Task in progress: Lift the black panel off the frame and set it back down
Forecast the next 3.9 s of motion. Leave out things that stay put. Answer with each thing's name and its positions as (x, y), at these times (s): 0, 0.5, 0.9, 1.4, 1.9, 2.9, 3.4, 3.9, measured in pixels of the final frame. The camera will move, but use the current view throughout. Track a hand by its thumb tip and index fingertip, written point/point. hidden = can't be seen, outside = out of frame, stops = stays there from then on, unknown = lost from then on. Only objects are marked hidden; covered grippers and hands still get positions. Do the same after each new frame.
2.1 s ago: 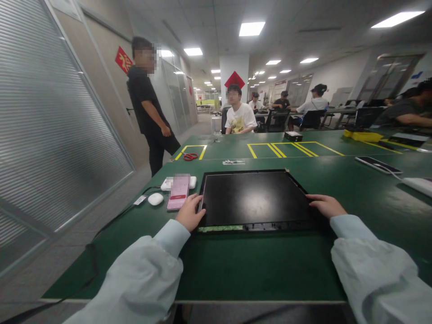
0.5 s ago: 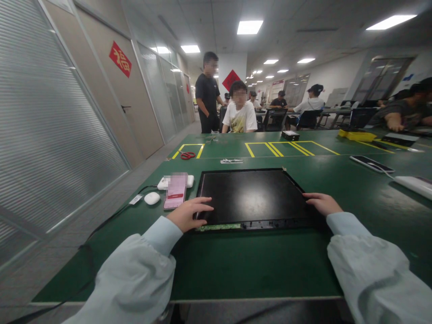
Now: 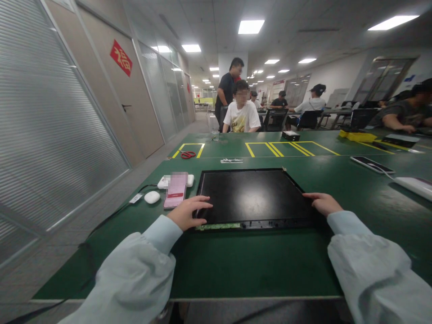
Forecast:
flat black panel: (251, 193) (251, 193) (251, 193) (250, 190) (251, 188) (251, 185) (253, 177) (251, 180)
left hand: (203, 222)/(213, 208) (204, 210)/(203, 196) (195, 209)/(204, 196) (197, 199)/(199, 186) (201, 198)/(197, 188) (207, 198)/(208, 182) (207, 198)/(206, 177) (194, 193)/(196, 180)

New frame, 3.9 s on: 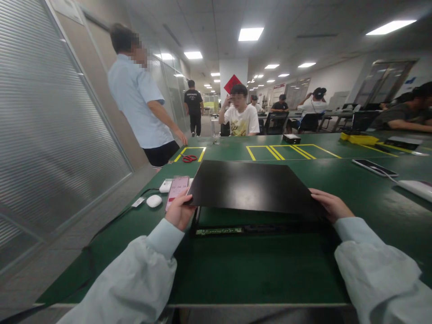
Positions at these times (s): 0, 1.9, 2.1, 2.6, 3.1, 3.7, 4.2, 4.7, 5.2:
flat black panel: (250, 184) (332, 179) (331, 179) (328, 178) (300, 180) (258, 185) (245, 182) (244, 185) (246, 192)
left hand: (194, 196)/(196, 184) (210, 214)/(211, 202) (210, 215)/(211, 203) (210, 216)/(211, 205) (207, 210)/(209, 199) (195, 192)/(202, 188) (195, 193)/(196, 180) (199, 195)/(199, 183) (204, 199)/(205, 187)

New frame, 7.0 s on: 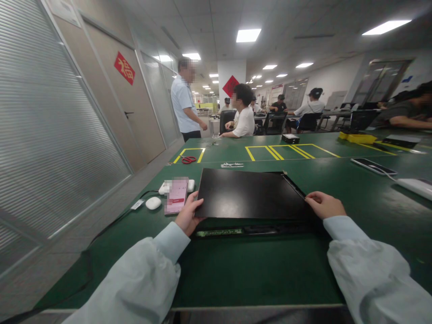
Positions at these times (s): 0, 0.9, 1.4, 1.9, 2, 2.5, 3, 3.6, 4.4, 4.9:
left hand: (204, 200)/(202, 191) (205, 201)/(203, 190) (205, 201)/(203, 190) (206, 202)/(202, 190) (206, 202)/(202, 190) (206, 201)/(205, 191) (206, 201)/(206, 191) (206, 203)/(204, 189) (207, 199)/(205, 189) (206, 211)/(203, 202)

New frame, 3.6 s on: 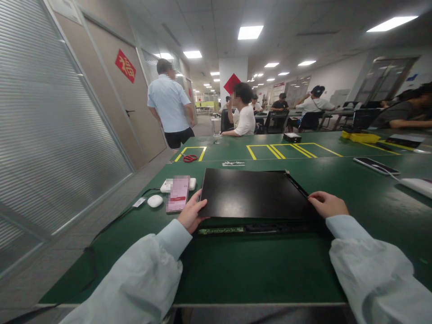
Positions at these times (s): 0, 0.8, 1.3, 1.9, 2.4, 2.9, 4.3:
left hand: (208, 201)/(205, 187) (209, 197)/(207, 187) (207, 209)/(204, 200) (208, 212)/(205, 202) (207, 212)/(207, 201) (205, 210)/(206, 200) (201, 203)/(196, 188)

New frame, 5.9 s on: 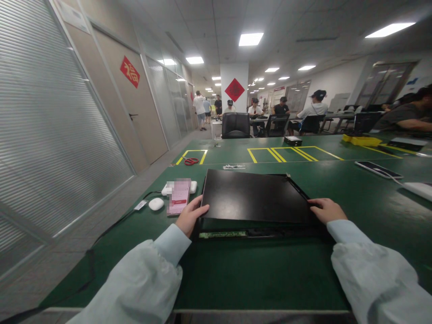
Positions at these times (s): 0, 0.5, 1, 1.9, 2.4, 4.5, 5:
flat black panel: (253, 195) (253, 195) (254, 192) (255, 184) (267, 188) hidden hidden
left hand: (210, 206)/(210, 194) (209, 205)/(210, 193) (211, 204)/(212, 190) (198, 199)/(199, 189) (202, 197)/(208, 193) (216, 222)/(219, 209) (215, 222)/(219, 210)

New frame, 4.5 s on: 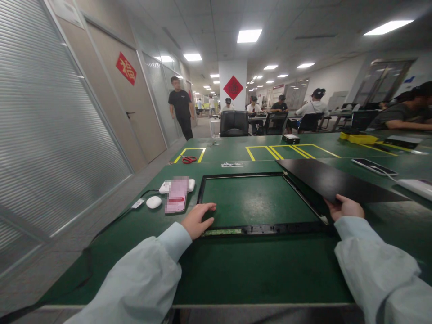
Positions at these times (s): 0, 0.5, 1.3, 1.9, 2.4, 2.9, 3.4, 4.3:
flat black panel: hidden hidden (275, 170) (238, 185) (244, 191) (246, 194) stops
left hand: (213, 219)/(217, 207) (213, 219)/(217, 207) (193, 189)/(200, 188) (189, 194)/(189, 180) (199, 198)/(197, 187) (205, 200)/(203, 188) (207, 200)/(205, 187) (206, 198)/(205, 192)

